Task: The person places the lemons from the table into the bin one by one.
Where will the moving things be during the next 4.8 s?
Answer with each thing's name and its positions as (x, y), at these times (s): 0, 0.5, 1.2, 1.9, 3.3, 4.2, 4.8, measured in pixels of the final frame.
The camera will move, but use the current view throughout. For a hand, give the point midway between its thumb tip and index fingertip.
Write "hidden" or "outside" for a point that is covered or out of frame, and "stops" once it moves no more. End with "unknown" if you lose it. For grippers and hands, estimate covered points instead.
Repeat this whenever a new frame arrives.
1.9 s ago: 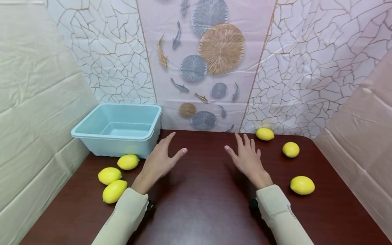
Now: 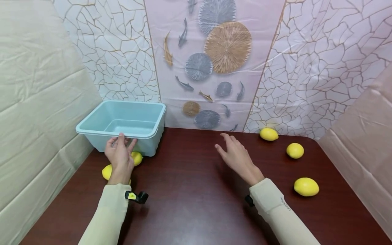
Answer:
light blue plastic bin: (123, 127) (124, 127) (131, 128) (138, 128) (162, 135) (178, 138) (183, 137)
left hand: (126, 134) (126, 134) (136, 132) (142, 134) (121, 123) (142, 126) (147, 126)
right hand: (222, 139) (203, 139) (170, 129) (173, 130) (198, 138) (216, 143) (220, 146)

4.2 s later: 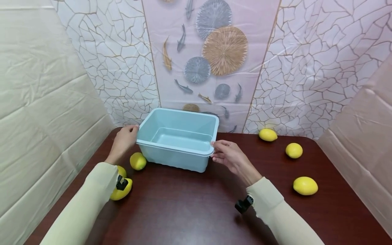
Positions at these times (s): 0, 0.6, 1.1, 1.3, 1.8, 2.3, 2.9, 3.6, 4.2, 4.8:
light blue plastic bin: (178, 139) (183, 137) (191, 140) (195, 140) (206, 144) (212, 149) (211, 150) stops
left hand: (143, 128) (147, 127) (155, 132) (160, 134) (170, 140) (175, 145) stops
right hand: (215, 144) (219, 146) (232, 146) (238, 145) (251, 148) (257, 151) (254, 150) (253, 129) (251, 129) (249, 129)

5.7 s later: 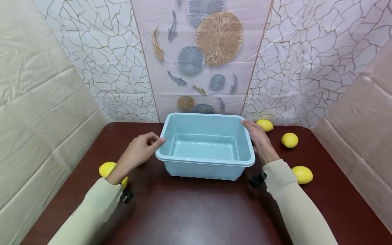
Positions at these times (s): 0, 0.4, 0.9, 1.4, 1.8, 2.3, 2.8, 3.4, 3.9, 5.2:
yellow lemon: (135, 155) (135, 155) (138, 155) (138, 157) (139, 157) (137, 149) (135, 140) (145, 132) (149, 128) (170, 129)
left hand: (167, 141) (155, 143) (148, 153) (147, 156) (147, 157) (147, 150) (146, 139) (153, 130) (156, 126) (176, 130)

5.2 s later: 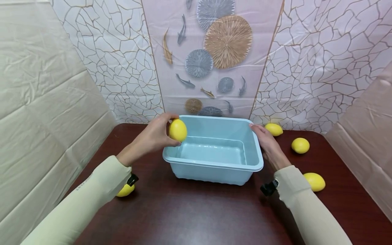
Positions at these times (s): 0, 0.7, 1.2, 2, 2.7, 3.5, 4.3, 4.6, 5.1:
yellow lemon: (178, 131) (185, 146) (187, 153) (189, 158) stops
left hand: (184, 132) (191, 146) (192, 152) (193, 158) (202, 152) (191, 134) (177, 129) stops

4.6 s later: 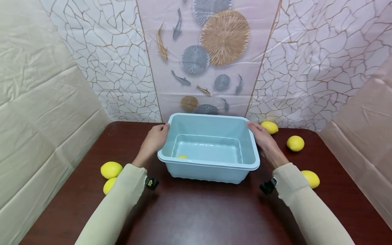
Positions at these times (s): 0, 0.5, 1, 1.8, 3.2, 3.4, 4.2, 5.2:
yellow lemon: (311, 179) (311, 179) (311, 179) (311, 179) (306, 180) (305, 179) (301, 179) (294, 162)
left hand: (173, 126) (173, 126) (174, 128) (173, 131) (171, 137) stops
right hand: (249, 123) (250, 125) (267, 126) (293, 130) (303, 172) (301, 175) (299, 176) (287, 161)

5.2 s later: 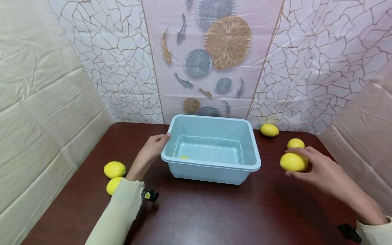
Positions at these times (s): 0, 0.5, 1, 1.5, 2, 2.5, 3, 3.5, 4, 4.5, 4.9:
yellow lemon: (294, 162) (279, 149) (268, 142) (251, 142) (242, 143) (236, 146) (233, 150) (232, 156) (230, 160) (228, 162) hidden
right hand: (287, 162) (274, 151) (265, 145) (249, 145) (241, 146) (235, 150) (233, 153) (233, 159) (233, 161) (225, 161) (230, 163)

